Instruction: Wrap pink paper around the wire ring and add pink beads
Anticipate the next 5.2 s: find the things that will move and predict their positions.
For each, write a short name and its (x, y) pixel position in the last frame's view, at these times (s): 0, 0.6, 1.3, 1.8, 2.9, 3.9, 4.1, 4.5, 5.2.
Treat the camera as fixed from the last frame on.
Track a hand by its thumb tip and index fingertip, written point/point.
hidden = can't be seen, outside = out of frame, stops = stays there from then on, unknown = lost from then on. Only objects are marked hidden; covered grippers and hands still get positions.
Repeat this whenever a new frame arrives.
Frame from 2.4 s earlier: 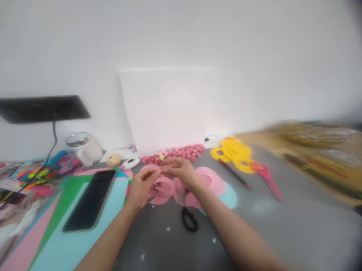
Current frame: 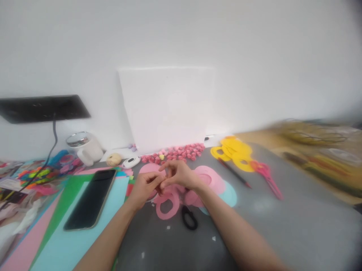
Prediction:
pink paper spiral strip: (166, 200) (165, 207) (164, 196) (165, 193) (164, 189) (164, 189) (165, 190) stops
left hand: (166, 177)/(165, 186) (170, 185)/(163, 195) (159, 170)/(159, 178) (159, 171)/(161, 170) (158, 169)/(161, 174) (158, 170)/(161, 173) (158, 170)/(161, 171) (114, 181)/(110, 169) (156, 166)/(155, 163)
right hand: (162, 190)/(159, 173) (160, 207)/(152, 169) (159, 174)/(157, 171) (163, 166)/(162, 166) (164, 168)/(166, 164) (163, 170)/(165, 166) (162, 169)/(167, 169) (162, 171)/(167, 172) (165, 168)/(169, 169)

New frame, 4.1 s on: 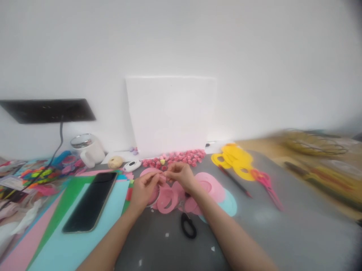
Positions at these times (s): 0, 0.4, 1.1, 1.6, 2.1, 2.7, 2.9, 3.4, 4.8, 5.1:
pink paper spiral strip: (166, 196) (166, 197) (167, 194) (167, 192) (167, 195) (168, 192) (165, 190) stops
left hand: (159, 175)/(162, 176) (115, 184)/(111, 171) (158, 171)/(156, 168) (164, 172)/(164, 177) (165, 173)/(165, 177) (163, 172)/(164, 176) (162, 171)/(161, 176) (161, 171)/(160, 174) (163, 173)/(163, 176) (162, 173)/(163, 175)
right hand: (164, 174)/(169, 175) (163, 176)/(168, 177) (166, 173)/(170, 174) (166, 171)/(167, 170) (168, 171)/(167, 170) (167, 169)/(170, 168) (169, 168)/(170, 167) (171, 168)/(169, 164) (169, 172)/(170, 170) (169, 171)/(169, 171)

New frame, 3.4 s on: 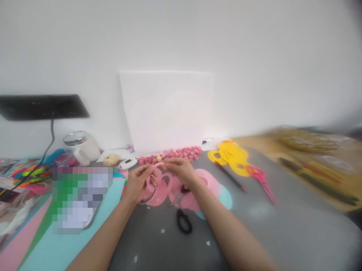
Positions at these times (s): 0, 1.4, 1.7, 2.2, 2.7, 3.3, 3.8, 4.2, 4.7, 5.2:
right hand: (166, 165)/(164, 161) (164, 169)/(165, 167) (164, 168)/(165, 168) (163, 168)/(164, 166) (163, 167)/(161, 165) (161, 170)/(163, 169) (163, 169)/(161, 166) (160, 169)/(161, 168) (162, 169)/(161, 167) (162, 169)/(163, 168)

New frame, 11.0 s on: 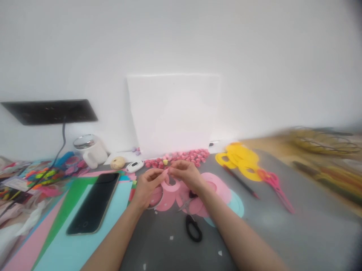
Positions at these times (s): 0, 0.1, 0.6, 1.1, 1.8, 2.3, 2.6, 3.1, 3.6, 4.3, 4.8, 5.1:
pink paper spiral strip: (169, 183) (169, 183) (169, 182) (168, 181) (168, 180) (169, 181) (169, 181) (168, 180) (167, 178) (167, 179) (166, 177) (165, 175)
right hand: (171, 171)/(172, 169) (170, 171)/(173, 171) (171, 170)/(171, 168) (172, 169)/(170, 167) (171, 170)/(168, 165) (171, 172)/(173, 170) (171, 171)/(173, 169) (172, 168)/(170, 168) (171, 169)/(168, 167) (170, 172)/(167, 171) (167, 176)/(166, 174) (167, 181)/(163, 173)

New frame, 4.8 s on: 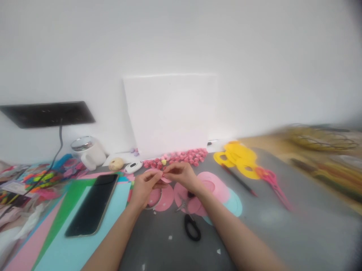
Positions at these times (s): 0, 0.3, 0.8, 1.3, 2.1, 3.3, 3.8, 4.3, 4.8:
left hand: (164, 174)/(164, 175) (161, 172)/(161, 173) (162, 172)/(162, 172) (164, 174)/(164, 173) (165, 176)/(161, 167) (162, 172)/(161, 172) (159, 171)/(159, 172) stops

